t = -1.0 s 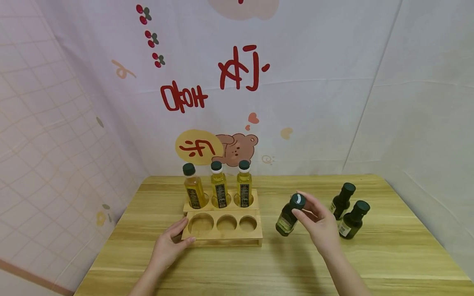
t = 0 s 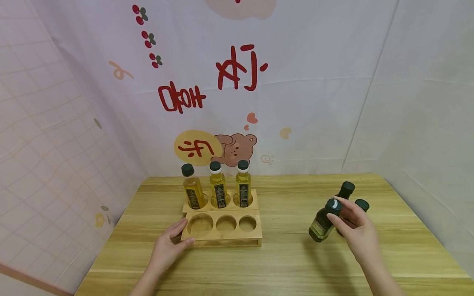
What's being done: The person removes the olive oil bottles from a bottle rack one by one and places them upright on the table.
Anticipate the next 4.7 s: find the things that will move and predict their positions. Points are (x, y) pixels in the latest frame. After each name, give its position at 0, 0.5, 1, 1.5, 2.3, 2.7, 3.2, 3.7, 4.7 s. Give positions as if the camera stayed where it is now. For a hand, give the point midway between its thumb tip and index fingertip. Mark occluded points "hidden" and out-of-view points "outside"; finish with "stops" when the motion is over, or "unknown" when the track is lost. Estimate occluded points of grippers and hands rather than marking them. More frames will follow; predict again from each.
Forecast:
wide dark green olive oil bottle with white mark on cap: (324, 221) (339, 228) (354, 233) (362, 237) (366, 242) stops
right hand: (334, 207) (351, 213) (365, 219) (374, 224) (379, 230) (378, 230) (378, 231) (382, 228) (380, 214)

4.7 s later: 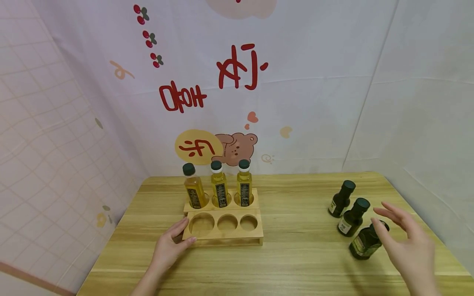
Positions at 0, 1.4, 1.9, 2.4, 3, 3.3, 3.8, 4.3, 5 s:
right hand: (381, 212) (298, 206) (278, 197) (262, 183) (252, 172) (249, 168) (244, 165) (242, 166) (242, 170)

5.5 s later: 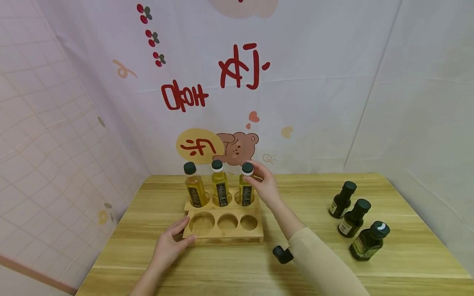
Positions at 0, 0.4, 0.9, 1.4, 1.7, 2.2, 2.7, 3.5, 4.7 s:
yellow olive oil bottle with white collar: (247, 185) (249, 181) (268, 177) (287, 188) (297, 190) (305, 190) stops
right hand: (246, 169) (250, 164) (271, 161) (292, 170) (301, 172) (311, 172) (312, 173) (314, 173) (327, 177)

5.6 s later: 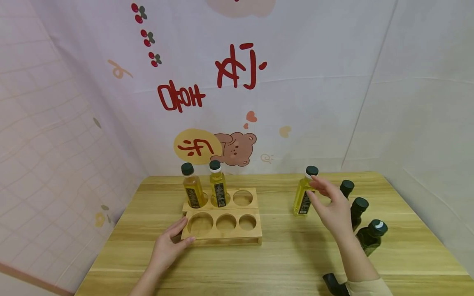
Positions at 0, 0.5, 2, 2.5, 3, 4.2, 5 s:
yellow olive oil bottle with white collar: (218, 185) (218, 185) (218, 185) (218, 185) (218, 185) (218, 186) (230, 176)
right hand: (312, 186) (292, 195) (234, 187) (224, 174) (217, 166) (213, 169) (227, 157)

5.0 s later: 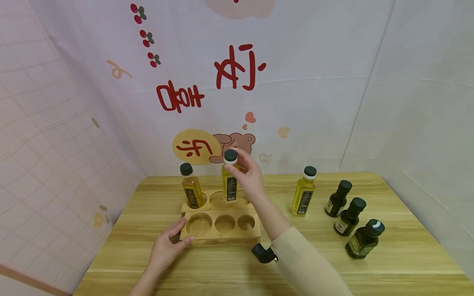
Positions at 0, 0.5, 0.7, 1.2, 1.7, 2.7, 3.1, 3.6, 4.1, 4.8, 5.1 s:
yellow olive oil bottle with white collar: (230, 177) (247, 186) (257, 191) (283, 200) (301, 211) (312, 217) stops
right hand: (227, 157) (248, 166) (259, 170) (287, 180) (306, 190) (319, 197) (323, 196) (314, 187) (261, 189) (209, 179) (197, 173)

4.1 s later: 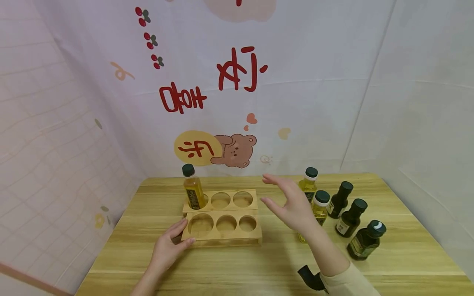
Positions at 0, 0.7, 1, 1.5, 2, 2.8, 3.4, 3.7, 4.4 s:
amber olive oil bottle with green cap: (193, 187) (193, 187) (193, 187) (193, 187) (193, 189) (209, 179) (274, 211) (310, 233) (326, 249)
right hand: (263, 189) (211, 180) (199, 173) (187, 169) (186, 171) (204, 159) (277, 190) (317, 213) (335, 230)

